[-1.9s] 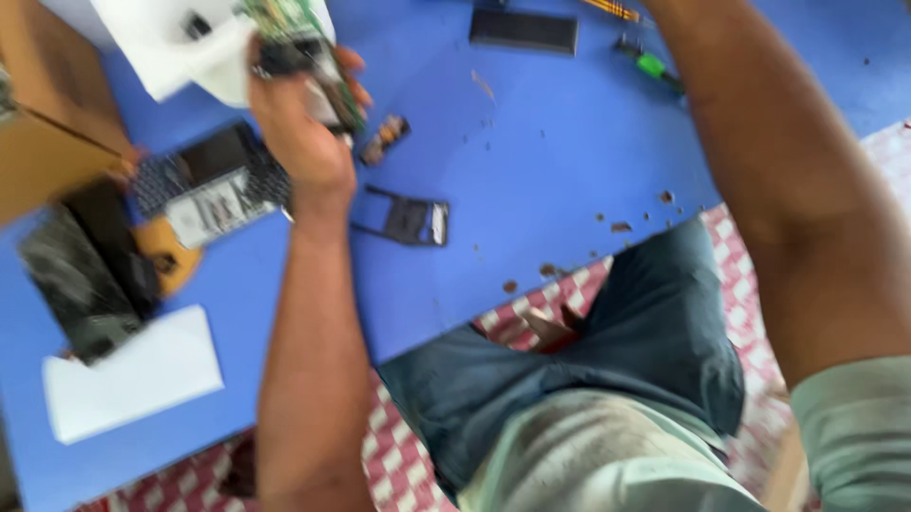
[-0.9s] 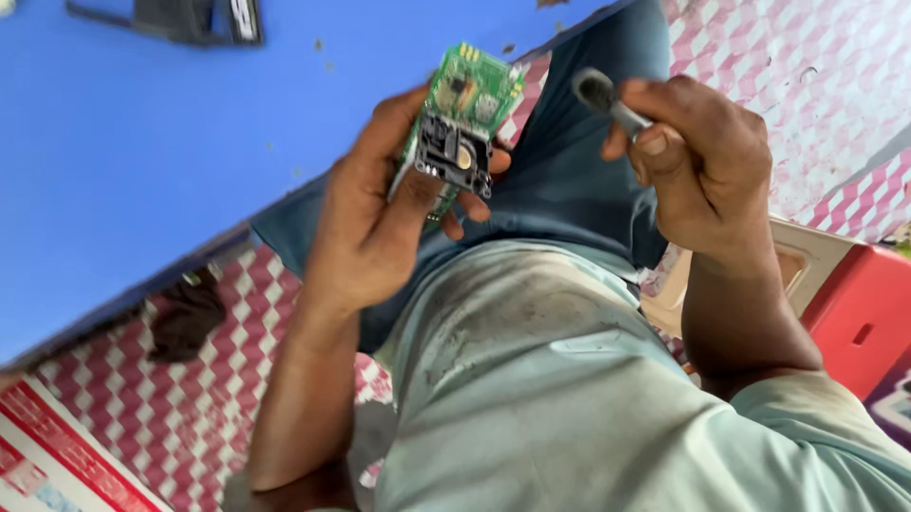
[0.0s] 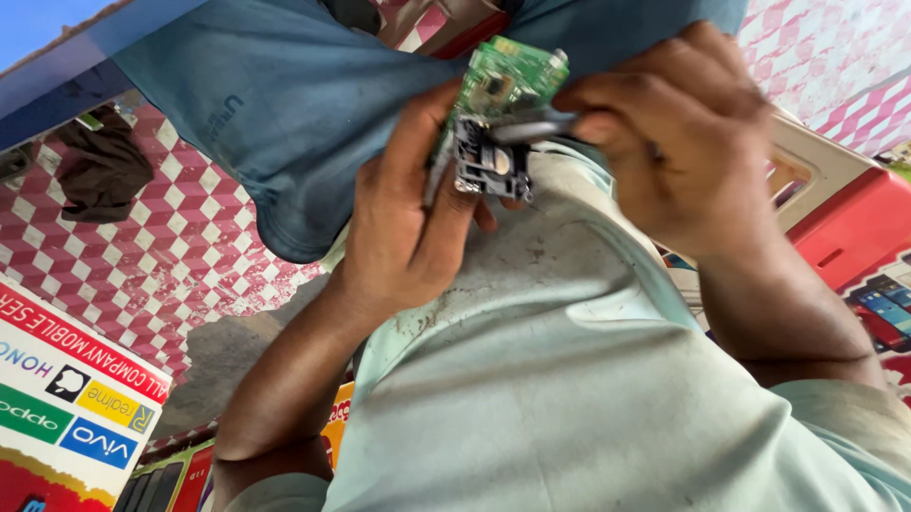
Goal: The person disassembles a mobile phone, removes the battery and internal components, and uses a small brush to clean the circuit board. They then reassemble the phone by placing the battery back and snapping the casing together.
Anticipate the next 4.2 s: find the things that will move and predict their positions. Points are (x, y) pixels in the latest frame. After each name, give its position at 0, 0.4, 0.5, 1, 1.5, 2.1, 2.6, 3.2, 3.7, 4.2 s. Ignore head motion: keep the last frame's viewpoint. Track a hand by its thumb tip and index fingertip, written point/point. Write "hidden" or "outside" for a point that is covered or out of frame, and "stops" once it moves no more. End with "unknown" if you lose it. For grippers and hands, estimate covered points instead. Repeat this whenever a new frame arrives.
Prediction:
green phone circuit board: (498, 125) (502, 135) (502, 124) (496, 124) (498, 155) (499, 152) (495, 105) (492, 118) (483, 100) (495, 93)
grey and white toothbrush: (591, 131) (580, 131) (562, 115) (570, 112) (589, 110) (580, 121) (565, 108) (578, 84) (552, 68) (554, 8)
left hand: (464, 161)/(472, 88) (459, 163)/(475, 92) (454, 163)/(467, 88) (453, 155)/(471, 76) (444, 181)/(486, 100) (455, 184)/(485, 110) (452, 140)/(464, 37) (466, 139)/(459, 38) (457, 126)/(445, 18) (467, 127)/(447, 14)
right hand: (580, 122)/(587, 109) (549, 113)/(593, 93) (535, 110)/(591, 94) (561, 107)/(611, 78) (590, 110)/(630, 70) (597, 116)/(627, 73) (550, 95)/(618, 64) (539, 64)/(601, 31) (541, 51)/(613, 18) outside

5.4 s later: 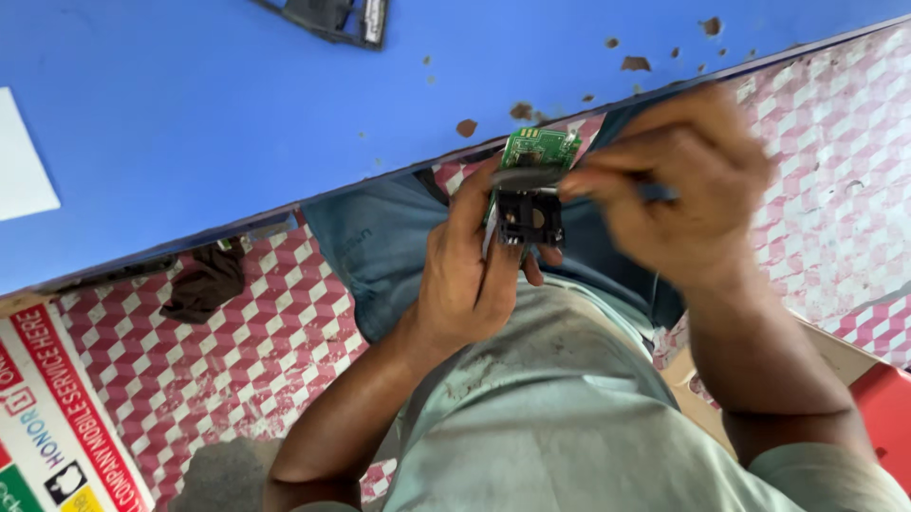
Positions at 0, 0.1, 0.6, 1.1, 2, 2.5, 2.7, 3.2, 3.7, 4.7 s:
green phone circuit board: (531, 196) (522, 200) (524, 215) (508, 219) (506, 209) (519, 202) (517, 199) (511, 206) (514, 193) (485, 195)
grey and white toothbrush: (576, 181) (567, 187) hidden hidden (678, 215) (582, 190) (560, 189) (605, 163) (555, 183) (536, 171)
left hand: (509, 226)/(511, 161) (507, 222)/(505, 156) (510, 237)/(506, 166) (492, 242)/(491, 171) (488, 226)/(480, 153) (503, 223)/(500, 157) (498, 221)/(503, 163) (492, 226)/(494, 163) (488, 220)/(490, 151) (450, 225)/(473, 149)
right hand: (564, 171)/(607, 154) (571, 173)/(612, 159) (584, 169)/(612, 158) (697, 137)/(713, 122) (692, 123)/(678, 99) (576, 177)/(588, 169) (577, 175)/(592, 169) (607, 155)/(625, 143) (557, 169)/(572, 159) (564, 169)/(589, 158)

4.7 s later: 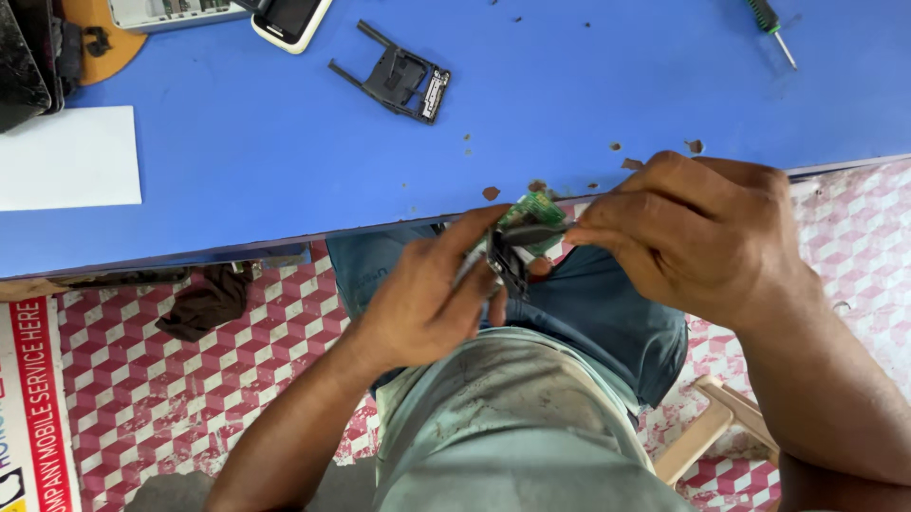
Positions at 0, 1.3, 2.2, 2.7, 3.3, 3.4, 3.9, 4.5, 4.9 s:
green phone circuit board: (520, 245) (477, 236) (506, 242) (497, 243) (515, 269) (522, 267) (496, 264) (475, 249) (482, 234)
grey and white toothbrush: (569, 230) (567, 227) (555, 208) (639, 217) (656, 176) (670, 176) (656, 168) (661, 94) (596, 192)
left hand: (484, 266)/(516, 203) (456, 251)/(466, 186) (483, 259)/(494, 195) (465, 262)/(479, 197) (483, 281)/(500, 229) (486, 285)/(504, 231) (467, 286)/(487, 217) (458, 273)/(466, 194) (462, 259)/(475, 188)
right hand: (594, 233)/(618, 227) (559, 213)/(586, 218) (553, 199)/(573, 196) (581, 255)/(647, 206) (566, 257)/(623, 178) (565, 258)/(618, 177) (566, 247)/(632, 179) (716, 44)/(682, 79) (578, 186)/(587, 166)

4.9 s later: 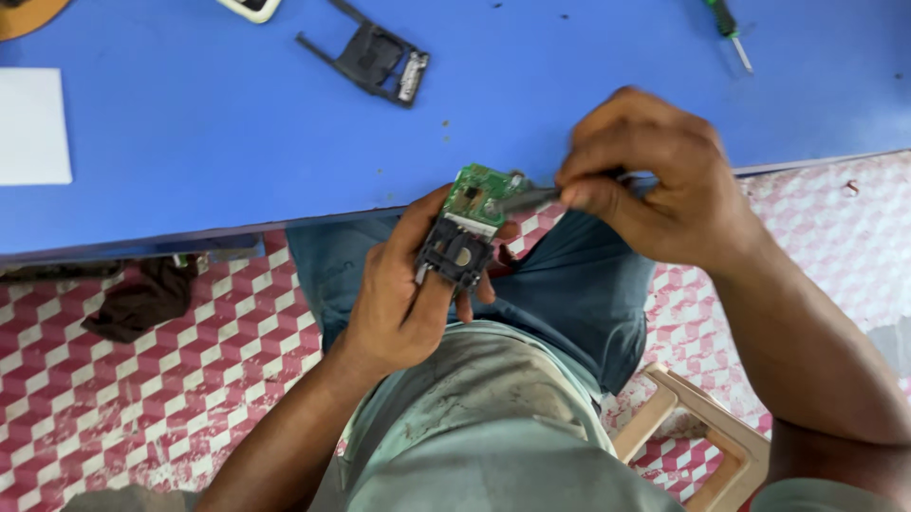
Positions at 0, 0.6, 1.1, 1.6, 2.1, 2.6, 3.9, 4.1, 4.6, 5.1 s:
green phone circuit board: (471, 228) (475, 222) (459, 217) (485, 210) (505, 220) outside outside outside outside outside
grey and white toothbrush: (584, 188) (590, 170) (555, 201) (537, 195) (591, 185) (633, 39) outside stops
left hand: (450, 252)/(465, 180) (456, 252)/(467, 175) (451, 241)/(444, 161) (462, 245)/(469, 169) (470, 260)/(489, 182) (429, 16)/outside outside outside outside outside
right hand: (568, 181)/(577, 162) (540, 183)/(579, 165) (521, 204)/(575, 190) (521, 200)/(578, 199) (553, 180)/(605, 173) (586, 38)/(611, 28) outside outside outside outside

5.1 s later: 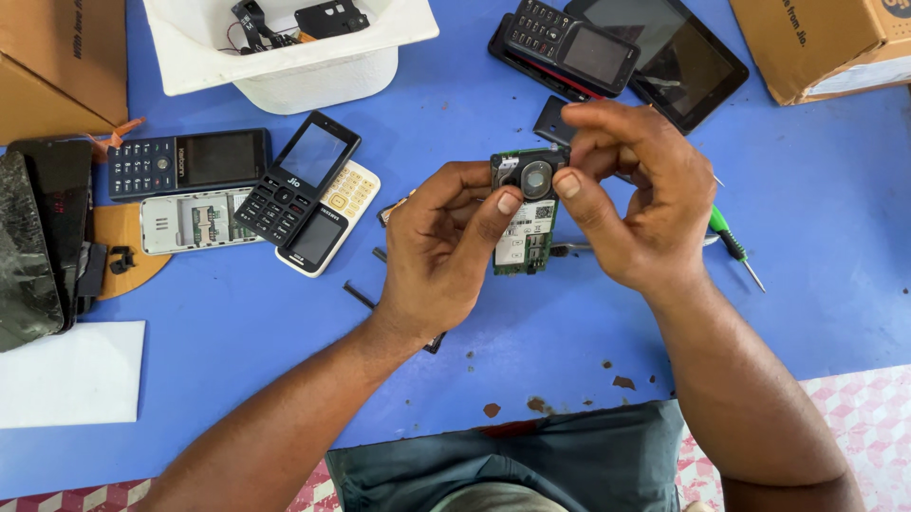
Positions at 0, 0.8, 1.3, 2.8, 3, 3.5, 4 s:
green phone circuit board: (525, 212) (544, 205) (552, 185) (491, 221) (523, 193) (548, 179) (504, 203)
left hand: (510, 200)/(517, 175) (540, 225)/(534, 180) (520, 192)/(527, 169) (511, 163)/(531, 163) (532, 201)/(523, 154) (533, 188)/(528, 172) (511, 159)/(525, 129)
right hand: (558, 171)/(572, 135) (563, 204)/(588, 170) (543, 200)/(563, 154) (535, 201)/(544, 174) (539, 191)/(552, 163) (537, 184)/(561, 156) (539, 186)/(546, 129)

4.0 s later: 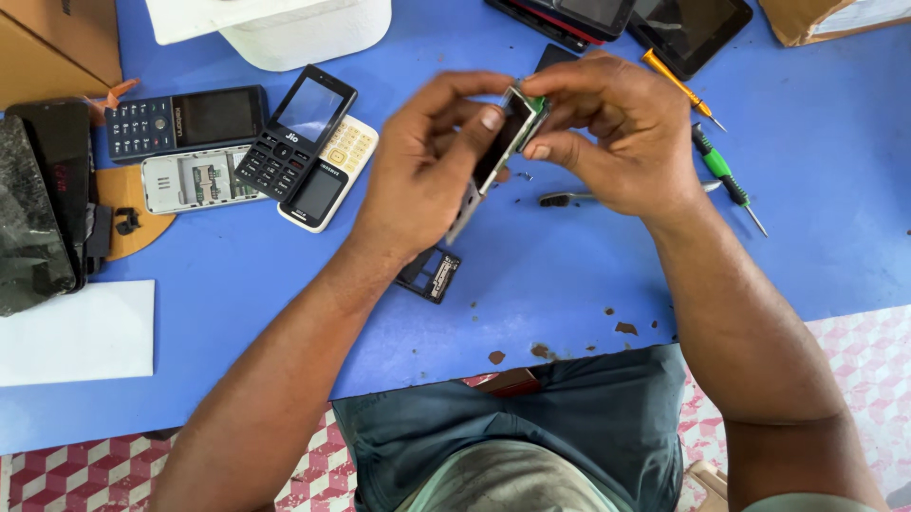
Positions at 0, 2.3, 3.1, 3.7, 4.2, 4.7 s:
green phone circuit board: (494, 156) (384, 93) (437, 102) (418, 74) (436, 95) (431, 135)
black pronged plastic bracket with silver strip: (438, 274) (456, 160) (476, 89) (479, 100) (491, 80) (475, 89)
left hand: (500, 107)/(515, 75) (332, 20)/(394, 25) (483, 104)/(468, 66) (397, 75)/outside (440, 72)/(410, 5) (376, 58)/(463, 27)
right hand: (531, 137)/(538, 74) (492, 173)/(477, 106) (504, 122)/(526, 18) (473, 157)/(493, 49) (530, 111)/(496, 29) (486, 126)/(502, 31)

